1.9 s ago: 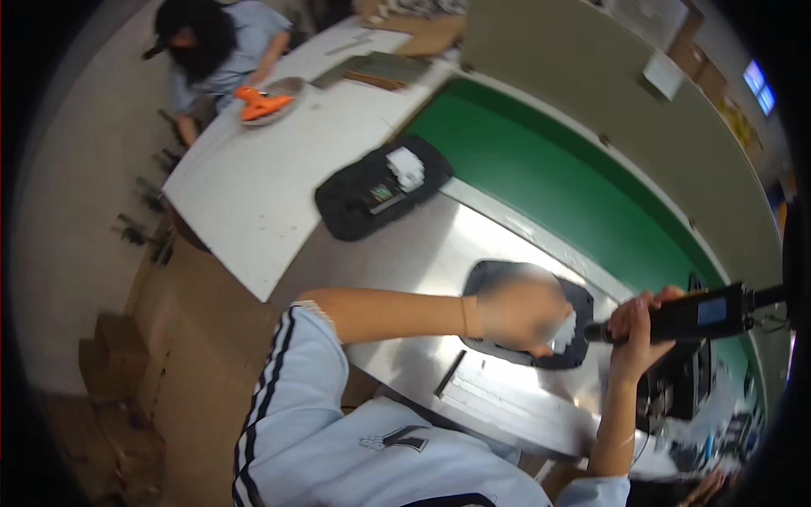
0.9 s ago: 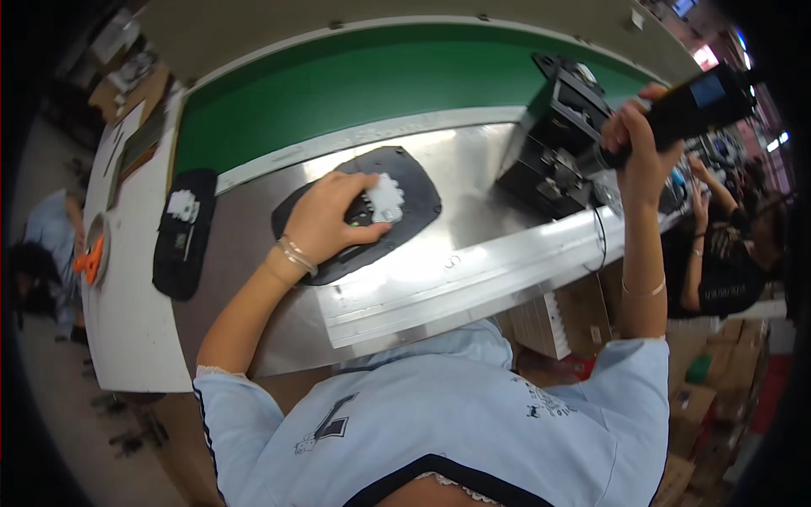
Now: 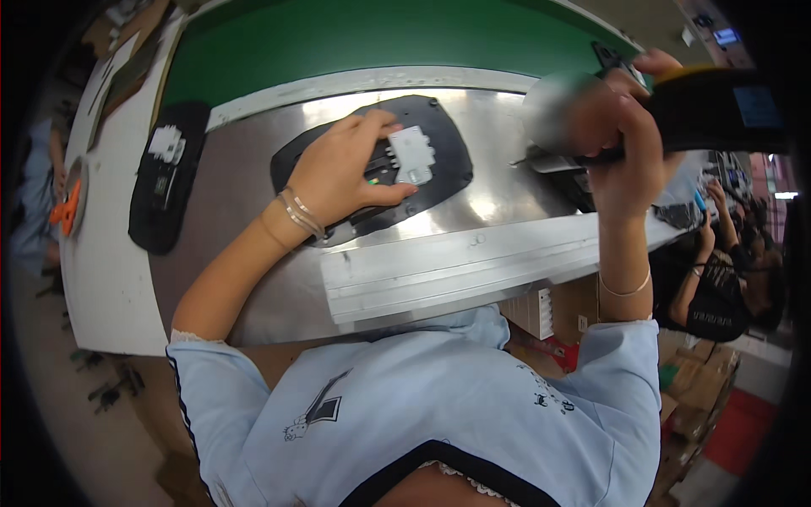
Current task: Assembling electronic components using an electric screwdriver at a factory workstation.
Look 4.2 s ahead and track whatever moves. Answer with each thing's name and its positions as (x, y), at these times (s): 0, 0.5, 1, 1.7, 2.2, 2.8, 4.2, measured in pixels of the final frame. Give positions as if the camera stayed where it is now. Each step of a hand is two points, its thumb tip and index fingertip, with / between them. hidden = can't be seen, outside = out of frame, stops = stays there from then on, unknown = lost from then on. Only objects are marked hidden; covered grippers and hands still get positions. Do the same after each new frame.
black electric screwdriver: (678, 117) (484, 14) (472, 31) (567, 38) (720, 156) (686, 154) (493, 29)
black plate with white module: (374, 169) (356, 174) (355, 174) (364, 174) (373, 172) (364, 174) (359, 172)
left hand: (408, 187)/(392, 126) (415, 192)/(389, 132) (419, 190)/(391, 135) (417, 188)/(395, 132) (408, 187)/(394, 134) (406, 185)/(393, 131) (420, 188)/(401, 141)
right hand: (623, 96)/(632, 51) (376, 31)/outside (395, 57)/(408, 19) (470, 44)/outside (683, 127)/(696, 114) (659, 127)/(667, 82) (388, 74)/(395, 18)

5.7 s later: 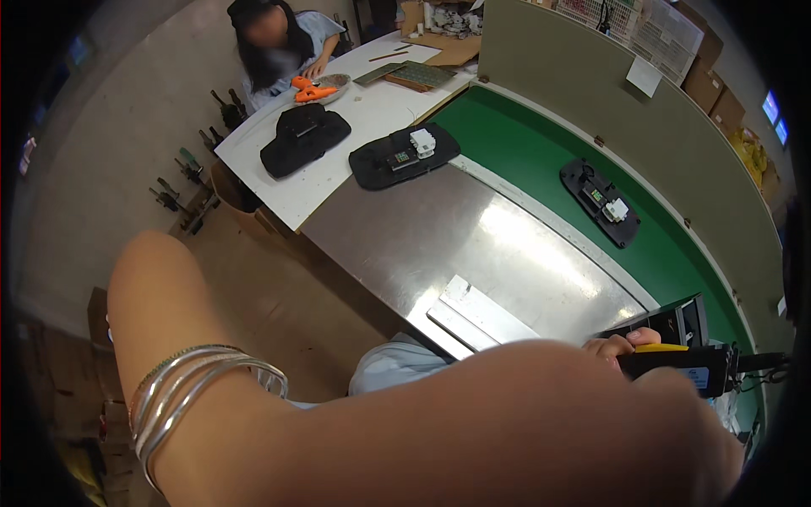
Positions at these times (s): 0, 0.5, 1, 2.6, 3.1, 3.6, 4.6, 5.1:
black electric screwdriver: (672, 370) (635, 379) (640, 358) (533, 289) (636, 301) (624, 288) (610, 277) (681, 280)
black plate with white module: (404, 156) (404, 156) (404, 156) (404, 156) (404, 156) (404, 156) (418, 181) (521, 228)
left hand: (618, 436)/(624, 387) (518, 292)/(529, 268) (526, 228)/(539, 229) (402, 488)/outside (571, 196)/(631, 236) (597, 231)/(690, 328) (412, 208)/(427, 182) (506, 254)/(533, 240)
right hand: (609, 355)/(633, 332) (594, 358)/(620, 341) (609, 338)/(628, 322) (585, 282)/(599, 271) (601, 288)/(617, 271) (593, 278)/(611, 261) (579, 267)/(599, 253) (669, 263)/(686, 250)

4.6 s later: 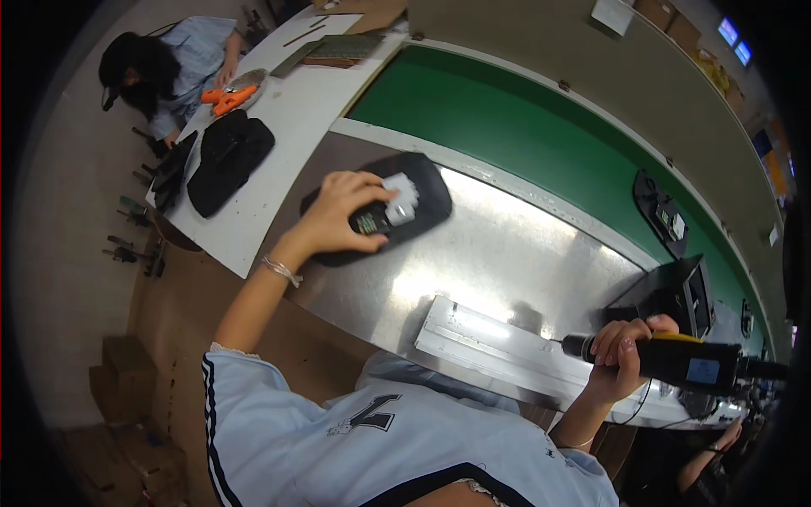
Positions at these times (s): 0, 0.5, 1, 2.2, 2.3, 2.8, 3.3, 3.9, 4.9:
black electric screwdriver: (665, 359) (736, 354) (732, 350) (695, 267) (693, 267) (745, 368) (739, 352) (699, 290) (692, 283)
black plate with white module: (378, 208) (533, 259) (548, 282) (538, 279) (538, 279) (544, 281) (544, 282) hidden (543, 283)
left hand: (379, 238)/(391, 197) (517, 288)/(551, 263) (543, 312)/(563, 292) (548, 316)/(561, 296) (548, 317)/(561, 297) (547, 314)/(562, 294) (546, 311)/(560, 291) unknown
right hand: (628, 341)/(653, 316) (728, 327)/(747, 310) (720, 324)/(735, 315) (648, 250)/(667, 243) (643, 250)/(662, 244) (726, 337)/(744, 325) (719, 325)/(731, 325) (655, 267)/(674, 257) (643, 263)/(665, 235)

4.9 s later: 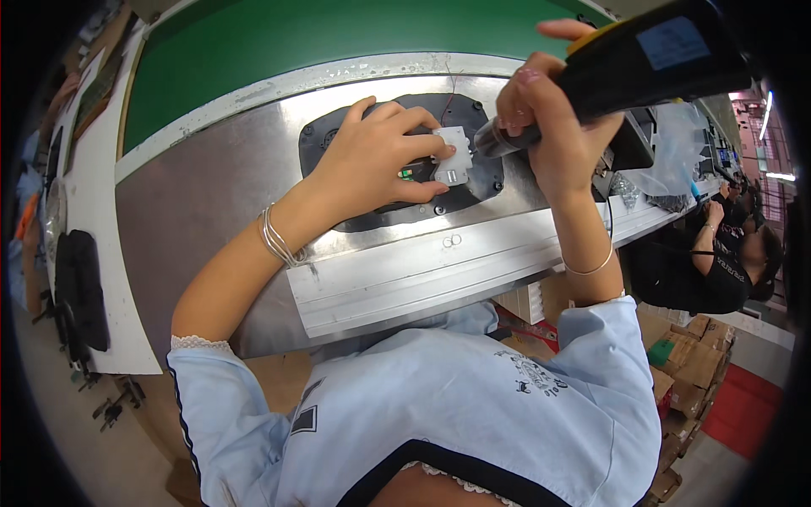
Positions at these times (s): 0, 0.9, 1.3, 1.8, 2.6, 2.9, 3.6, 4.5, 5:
black electric screwdriver: (615, 76) (715, 168) (622, 71) (574, 52) (686, 124) (723, 156) (676, 139) (582, 58) (670, 203)
black plate with white module: (403, 161) (421, 161) (387, 168) (379, 165) (384, 167) (401, 167) (385, 170) (380, 160) (443, 92)
left hand: (437, 189)/(441, 158) (430, 188)/(437, 154) (444, 189)/(433, 111) (448, 189)/(436, 113) (440, 188)/(429, 111) (434, 190)/(426, 110) (442, 185)/(431, 112) (447, 183)/(439, 107) (409, 126)/(411, 86)
right hand: (520, 73)/(537, 25) (674, 137)/(688, 113) (546, 59)/(563, 10) (487, 50)/(512, 14) (636, 93)/(648, 28) (691, 124)/(705, 109) (628, 113)/(644, 56) (466, 67)/(494, 28) (582, 186)/(618, 160)

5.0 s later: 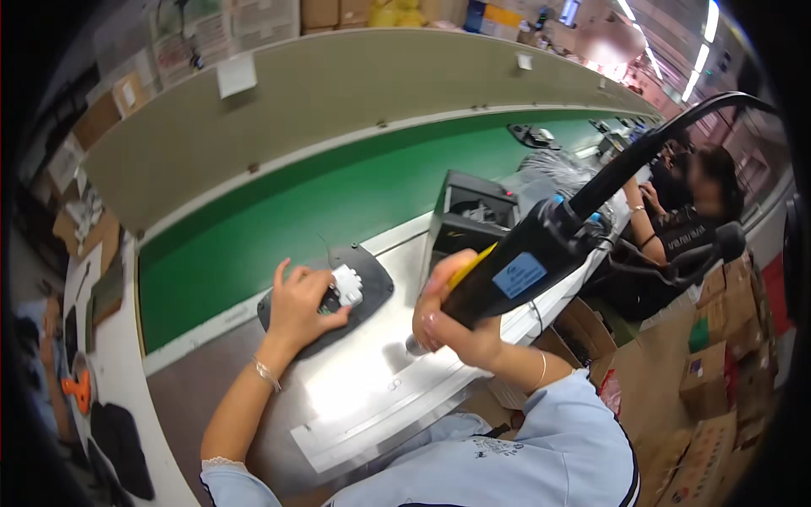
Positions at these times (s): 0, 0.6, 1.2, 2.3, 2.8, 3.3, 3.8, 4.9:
black electric screwdriver: (501, 276) (547, 313) (452, 279) (440, 272) (450, 273) (447, 277) (448, 277) (447, 267)
black plate with white module: (327, 299) (345, 183) stops
black plate with white module: hidden hidden (65, 356) (65, 356) (65, 356) (65, 356) (65, 356) (171, 365)
left hand: (343, 310)/(333, 282) (334, 264)/(327, 232) (250, 337)/(240, 318) (254, 338)/(248, 322) (256, 339)/(248, 321) (255, 339)/(247, 323) (255, 338)/(248, 322) (162, 366)/(153, 355)
right hand: (423, 314)/(437, 283) (498, 339)/(503, 291) (409, 298)/(418, 262) (404, 287)/(419, 257) (406, 295)/(419, 261) (404, 297)/(418, 263) (405, 298)/(419, 261) (398, 290)/(414, 262)

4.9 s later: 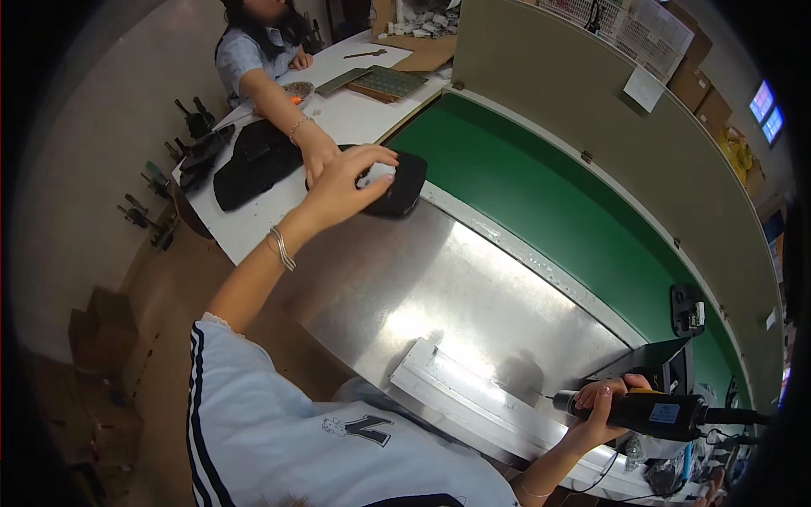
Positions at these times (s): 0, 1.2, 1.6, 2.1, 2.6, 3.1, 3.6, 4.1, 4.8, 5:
black electric screwdriver: (640, 411) (638, 425) (683, 455) (707, 438) (710, 431) (703, 425) (679, 366) (672, 363) (689, 407) (707, 424)
black plate with white module: (374, 181) (395, 215) (503, 306) (521, 341) (517, 340) (523, 343) stops
left hand: (387, 178)/(391, 163) (375, 240)/(388, 211) (489, 339)/(505, 312) (542, 340)/(555, 329) (551, 333)/(567, 329) (539, 372)/(564, 351) (533, 385)/(561, 354) stops
right hand: (606, 382)/(631, 379) (608, 395)/(633, 385) (662, 418)/(687, 412) (696, 411)/(715, 401) (698, 406)/(716, 399) (680, 402)/(695, 398) (642, 342)/(662, 333) (637, 341)/(655, 335) (682, 386)/(707, 359) (697, 399)/(717, 388)

